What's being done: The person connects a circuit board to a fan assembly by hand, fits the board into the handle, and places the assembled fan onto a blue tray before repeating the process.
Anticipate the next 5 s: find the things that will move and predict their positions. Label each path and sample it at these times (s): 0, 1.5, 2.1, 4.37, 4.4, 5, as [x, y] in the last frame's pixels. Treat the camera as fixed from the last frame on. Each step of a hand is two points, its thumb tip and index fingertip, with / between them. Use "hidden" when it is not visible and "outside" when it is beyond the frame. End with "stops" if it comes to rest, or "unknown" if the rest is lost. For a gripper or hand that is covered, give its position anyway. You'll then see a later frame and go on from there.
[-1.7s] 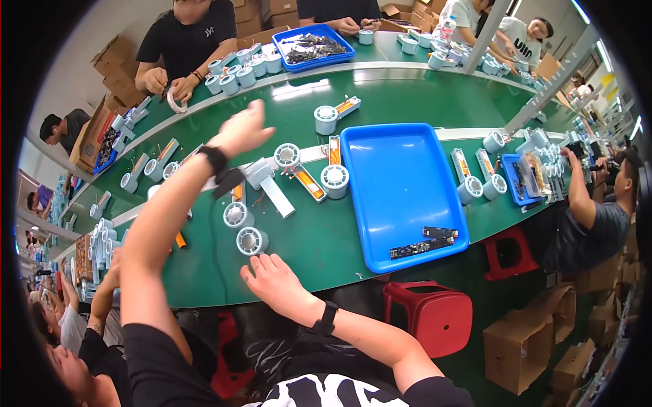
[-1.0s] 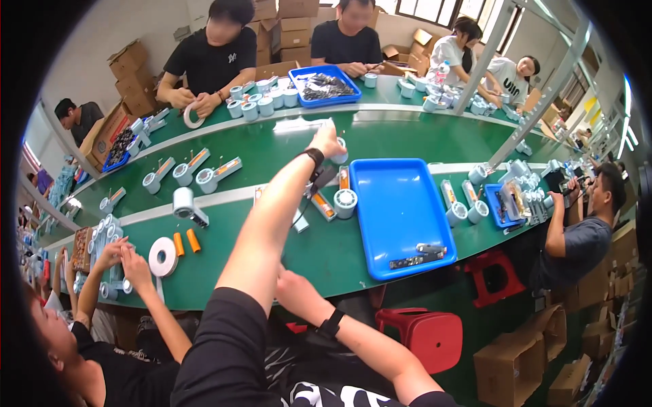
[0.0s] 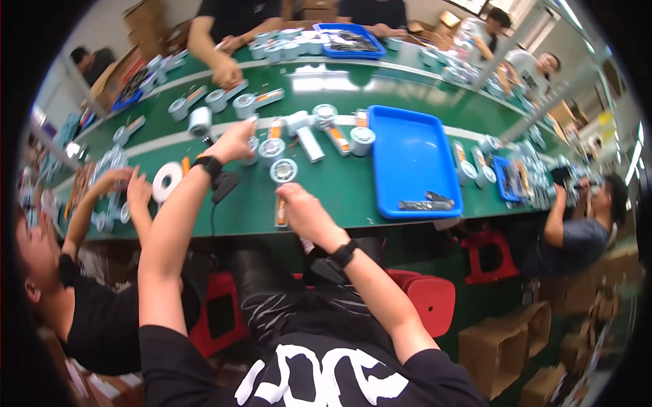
light blue handheld fan assembly: [283, 183] [278, 172] [275, 172] [267, 177] [267, 177] [279, 177]
black circuit board: hidden [293, 193] [290, 191] [274, 191] [275, 190] [287, 189]
left hand: [251, 154]/[253, 131] [280, 215]/[282, 201] [276, 214]/[277, 199] [283, 216]/[276, 217] stops
right hand: [291, 204]/[281, 191] [298, 209]/[297, 194] [297, 206]/[296, 195] [296, 201]/[297, 191] [295, 201]/[297, 190] [300, 193]/[301, 190]

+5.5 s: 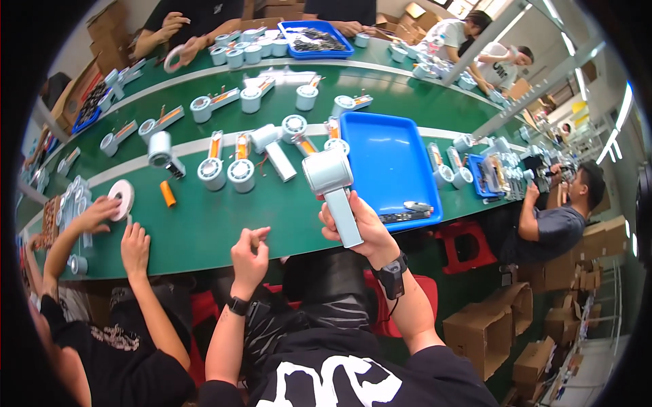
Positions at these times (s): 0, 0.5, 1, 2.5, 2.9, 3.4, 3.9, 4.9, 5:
light blue handheld fan assembly: [334, 189] [423, 112] [405, 90] [410, 74] stops
light blue handheld fan assembly: [348, 105] [348, 105] [348, 105] [251, 266] [225, 235] [197, 213] [187, 210] stops
light blue handheld fan assembly: [307, 95] [307, 95] [307, 95] [307, 95] [372, 99] [235, 158] [200, 209] [189, 213] [189, 213]
light blue handheld fan assembly: [156, 126] [156, 126] [156, 126] [156, 126] [156, 126] [156, 126] [156, 126] [225, 197] [240, 228]
black circuit board: [347, 144] [388, 113] [408, 98] [417, 84] stops
left hand: [259, 242]/[255, 244] [263, 242]/[259, 243] [274, 253]/[265, 247] [272, 233]/[264, 228] [232, 224]/[224, 222] [196, 220]/[178, 212] [177, 214]/[155, 210] [191, 241]/[164, 221] [192, 239]/[166, 219]
right hand: [355, 187]/[318, 196] [424, 125]/[431, 135] [401, 102]/[416, 99] [306, 179]/[310, 166] [359, 100]/[368, 88] [228, 171]/[237, 146] [197, 239]/[198, 208] [242, 218]/[211, 192] [261, 251]/[227, 232]

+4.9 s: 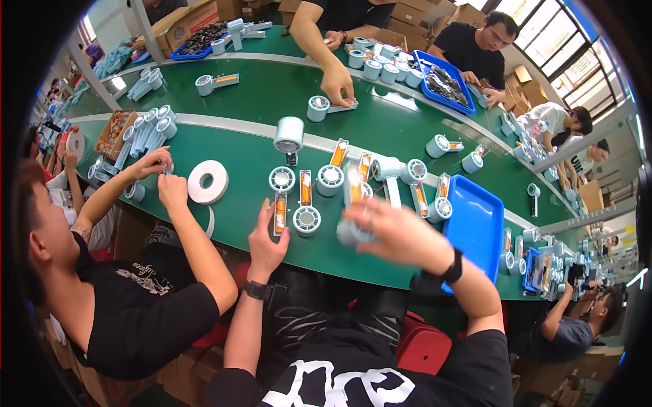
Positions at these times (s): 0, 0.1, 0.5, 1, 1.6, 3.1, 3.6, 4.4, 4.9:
light blue handheld fan assembly: [281, 191] [283, 190] [274, 189] [269, 197] [274, 191] [281, 181] [276, 184] [318, 220] [330, 228]
light blue handheld fan assembly: [306, 211] [306, 211] [306, 211] [306, 211] [306, 211] [304, 203] [431, 256] [496, 220] [506, 222]
light blue handheld fan assembly: [354, 216] [352, 246] [326, 226] [323, 229] [323, 229] [322, 212] [438, 272] [495, 243] [506, 253]
light blue handheld fan assembly: [474, 160] [474, 160] [474, 160] [483, 170] hidden [496, 239] stops
light blue handheld fan assembly: [442, 146] [442, 146] [442, 146] [442, 146] [487, 164] [488, 232] stops
left hand: [287, 229]/[268, 199] [288, 227]/[270, 198] [298, 230]/[271, 199] [300, 231]/[267, 197] [297, 231]/[268, 198] [281, 223]/[260, 193] [286, 220]/[266, 193] [328, 264]/[314, 233] [333, 269]/[321, 240]
right hand: [363, 242]/[349, 210] [361, 273]/[342, 247] [348, 238]/[337, 214] [471, 181]/[479, 156] [459, 161]/[471, 150] [298, 237]/[298, 201] [417, 287]/[430, 259] [499, 219]/[496, 212] [503, 224]/[509, 212]

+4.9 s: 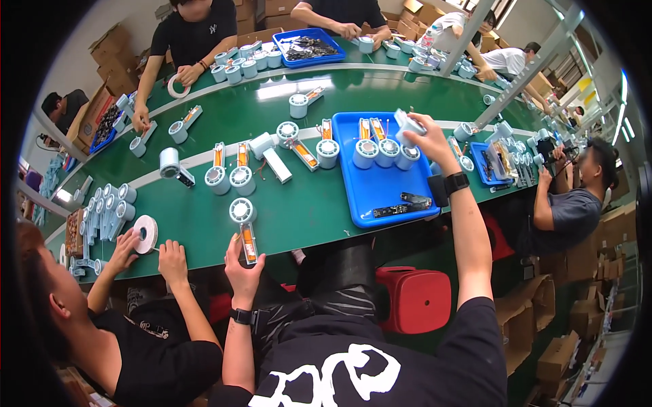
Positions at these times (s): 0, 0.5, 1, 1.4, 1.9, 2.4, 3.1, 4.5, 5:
light blue handheld fan assembly: [243, 223] [244, 224] [243, 224] [251, 216] [294, 207] stops
light blue handheld fan assembly: [409, 128] [348, 145] [355, 149] stops
black circuit board: [416, 199] [416, 199] [416, 199] [411, 197] [417, 195] [382, 197] hidden [221, 231] [230, 234]
left hand: [261, 256]/[235, 235] [261, 258]/[234, 235] [260, 258]/[234, 236] [271, 252]/[242, 227] [312, 245]/[287, 215] [313, 251]/[285, 220] [219, 222]/[211, 211] [226, 227]/[214, 212] [232, 227]/[220, 212]
right hand: [404, 132]/[407, 118] [342, 166]/[343, 140] [350, 177]/[352, 157] [417, 201]/[420, 191] [420, 196]/[422, 191] [386, 206]/[387, 198] [319, 381]/[306, 380] [350, 369]/[323, 383] [313, 371]/[303, 380]

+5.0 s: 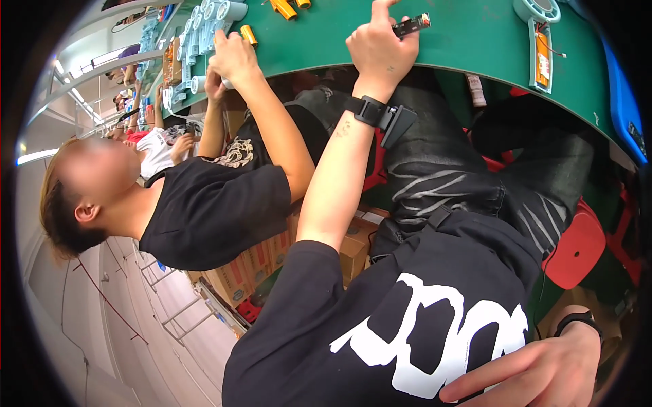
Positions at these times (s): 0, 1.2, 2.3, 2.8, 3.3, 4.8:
black circuit board: [410, 26] [401, 32] [396, 20] [496, 21] [494, 31] [501, 43]
left hand: [414, 18]/outside [398, 20]/outside [410, 27]/[399, 5] [492, 33]/[496, 13] [502, 44]/[498, 12] [506, 69]/[510, 21]
right hand: outside [611, 332]/[583, 314] [549, 80]/[549, 59] [531, 53]/[529, 38] [541, 74]/[545, 64] [521, 57]/[526, 46]

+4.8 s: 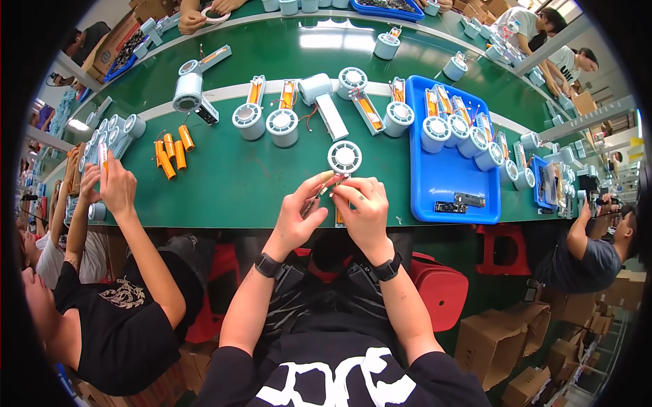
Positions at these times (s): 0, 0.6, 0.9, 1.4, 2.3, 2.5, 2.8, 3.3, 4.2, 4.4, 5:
black circuit board: [314, 199] [316, 186] [319, 184] [319, 184] [327, 184] [328, 185] [330, 185] [330, 185] [325, 194] [328, 205] [333, 194]
left hand: [323, 211]/[328, 172] [313, 196]/[320, 166] [315, 194]/[323, 166] [320, 191]/[321, 162] [322, 190]/[328, 161] [322, 191]/[328, 163] [321, 191]/[332, 164] [321, 193]/[334, 166] [326, 199]/[330, 165] [331, 218]/[327, 180] [344, 200]/[349, 185]
right hand: [337, 195]/[339, 188] [341, 182]/[341, 174] [334, 186]/[335, 180] [334, 185]/[335, 180] [335, 184]/[339, 185] [334, 184]/[338, 186] [337, 184]/[342, 183] [336, 183]/[341, 177] [346, 186]/[347, 179] [353, 212]/[361, 189] [373, 202]/[371, 176]

